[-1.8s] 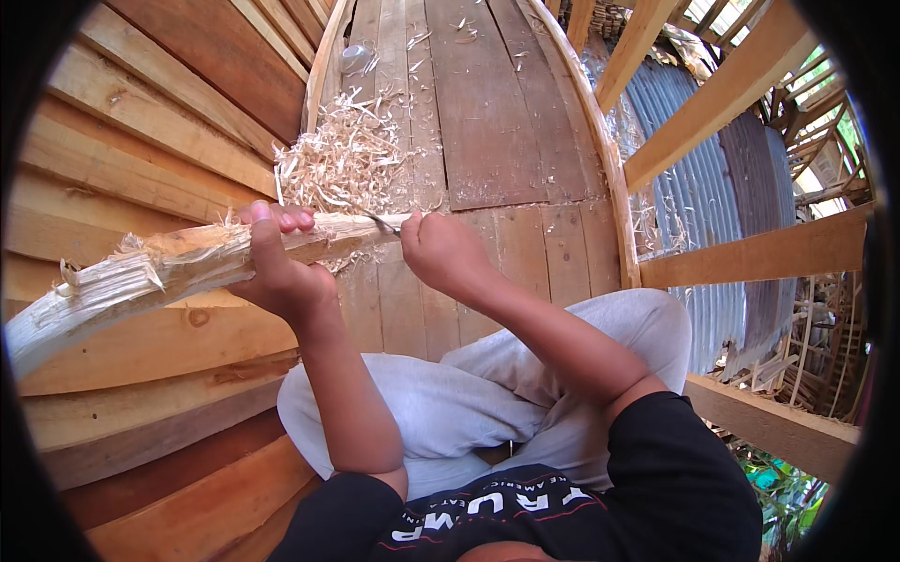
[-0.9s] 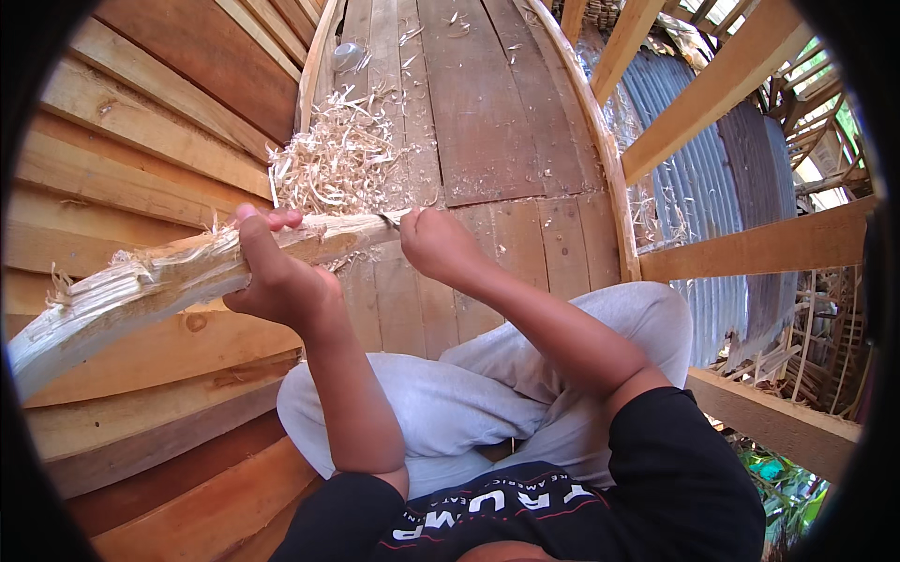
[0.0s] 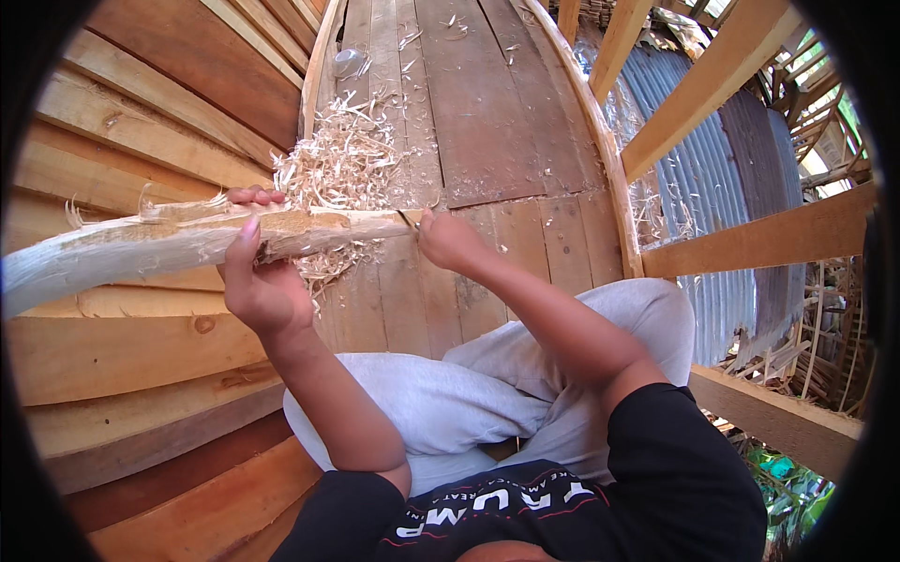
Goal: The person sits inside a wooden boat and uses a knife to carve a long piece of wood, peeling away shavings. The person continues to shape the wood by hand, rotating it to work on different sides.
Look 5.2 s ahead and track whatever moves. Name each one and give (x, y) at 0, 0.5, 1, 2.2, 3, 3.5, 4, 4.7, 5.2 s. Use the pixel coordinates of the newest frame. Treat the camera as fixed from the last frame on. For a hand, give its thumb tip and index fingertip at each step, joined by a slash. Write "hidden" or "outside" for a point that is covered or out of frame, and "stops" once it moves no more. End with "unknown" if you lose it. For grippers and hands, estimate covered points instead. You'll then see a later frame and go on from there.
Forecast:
long curved piece of pale wood: (225, 236) (232, 274) (233, 285) (237, 274) (236, 279) (197, 315) (182, 329) (175, 332) (179, 327)
knife with dark handle: (412, 225) (426, 225) (379, 239) (414, 216) (415, 213) (508, 217) (500, 239) (489, 233) (473, 141)
left hand: (247, 226)/(245, 206) (262, 271)/(246, 258) (259, 284)/(241, 266) (265, 295)/(244, 273) (253, 288)/(237, 272) (192, 322)/(179, 308) (186, 332)/(173, 318) stops
right hand: (431, 224)/(436, 234) (427, 225)/(435, 241) (413, 228)/(418, 248) (425, 220)/(427, 241) (433, 205)/(442, 224) (483, 255)/(503, 233) (522, 236)/(515, 226) (508, 211)/(496, 204) (502, 151)/(486, 142)

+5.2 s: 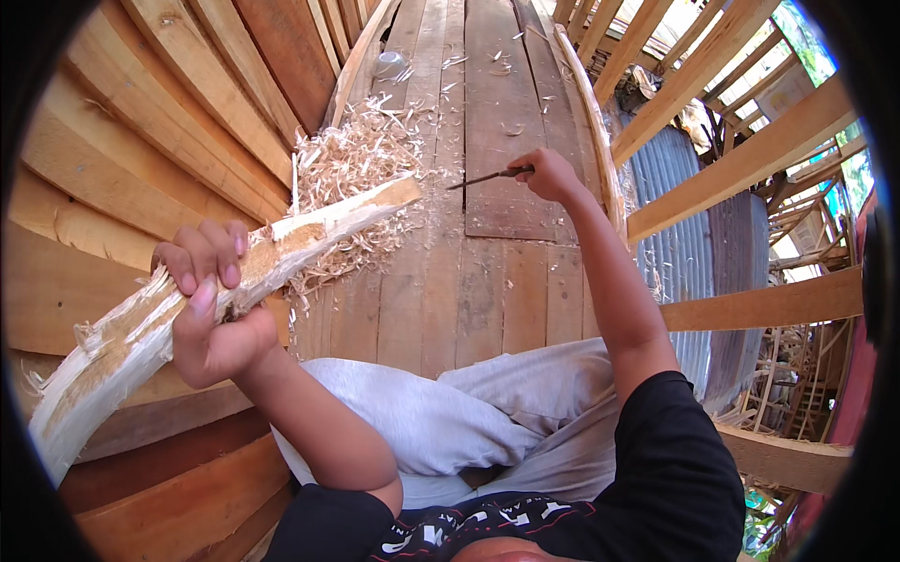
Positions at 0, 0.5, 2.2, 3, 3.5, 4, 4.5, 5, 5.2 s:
long curved piece of pale wood: (194, 292) hidden (194, 274) (195, 281) (171, 317) (173, 300) (173, 307) stops
knife with dark handle: (496, 176) (486, 242) (533, 280) (482, 259) (446, 203) (484, 284) (476, 296) (482, 253) (508, 267)
right hand: (521, 192)/(507, 180) (508, 218)/(492, 215) (491, 287)/(518, 279) (458, 295)/(486, 266) (442, 244)/(457, 218) (471, 312)/(492, 289) (449, 328)/(482, 307) (496, 284)/(501, 275) (534, 269)/(533, 261)

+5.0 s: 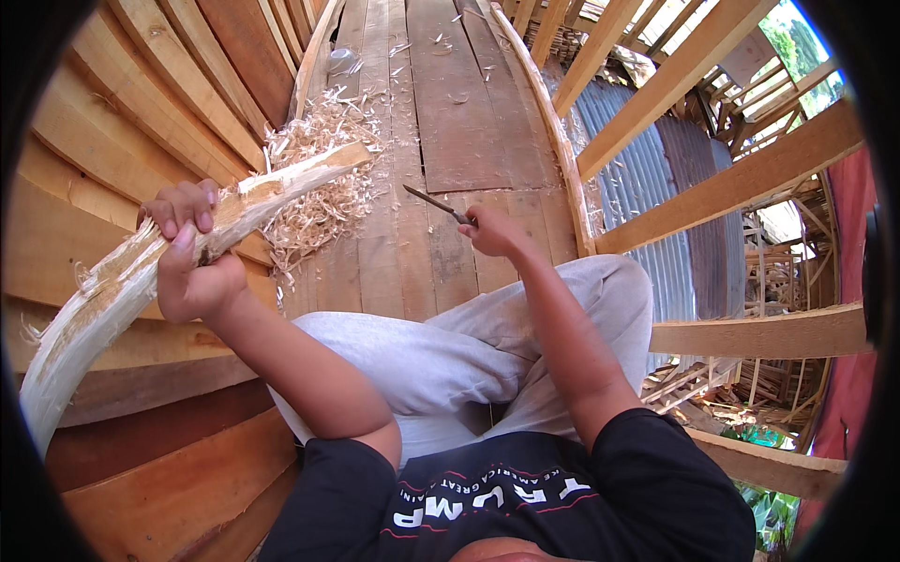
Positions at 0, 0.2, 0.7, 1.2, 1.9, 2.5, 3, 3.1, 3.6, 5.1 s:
long curved piece of pale wood: (174, 242) (175, 242) (185, 238) (190, 230) (191, 228) (195, 224) (193, 225) (191, 228) (185, 230) (329, 169)
knife with dark handle: (446, 208) (473, 218) (451, 242) (440, 182) (441, 167) (435, 135) (416, 148) (426, 158) (401, 169) (456, 163)
left hand: (186, 245)/(168, 233) (188, 243)/(169, 232) (187, 245)/(169, 239) (191, 241)/(172, 233) (192, 238)/(174, 232) (198, 233)/(180, 227) (200, 233)/(181, 227) (198, 235)/(180, 230) (198, 235)/(179, 230) (373, 179)/(353, 170)
right hand: (463, 234)/(467, 226) (497, 215)/(495, 209) (465, 217)/(460, 212) (466, 171)/(462, 167) (462, 147)/(459, 142) (448, 147)/(452, 141) (411, 175)/(420, 161) (410, 186)/(419, 170) (401, 199)/(402, 187) (466, 154)/(469, 179)

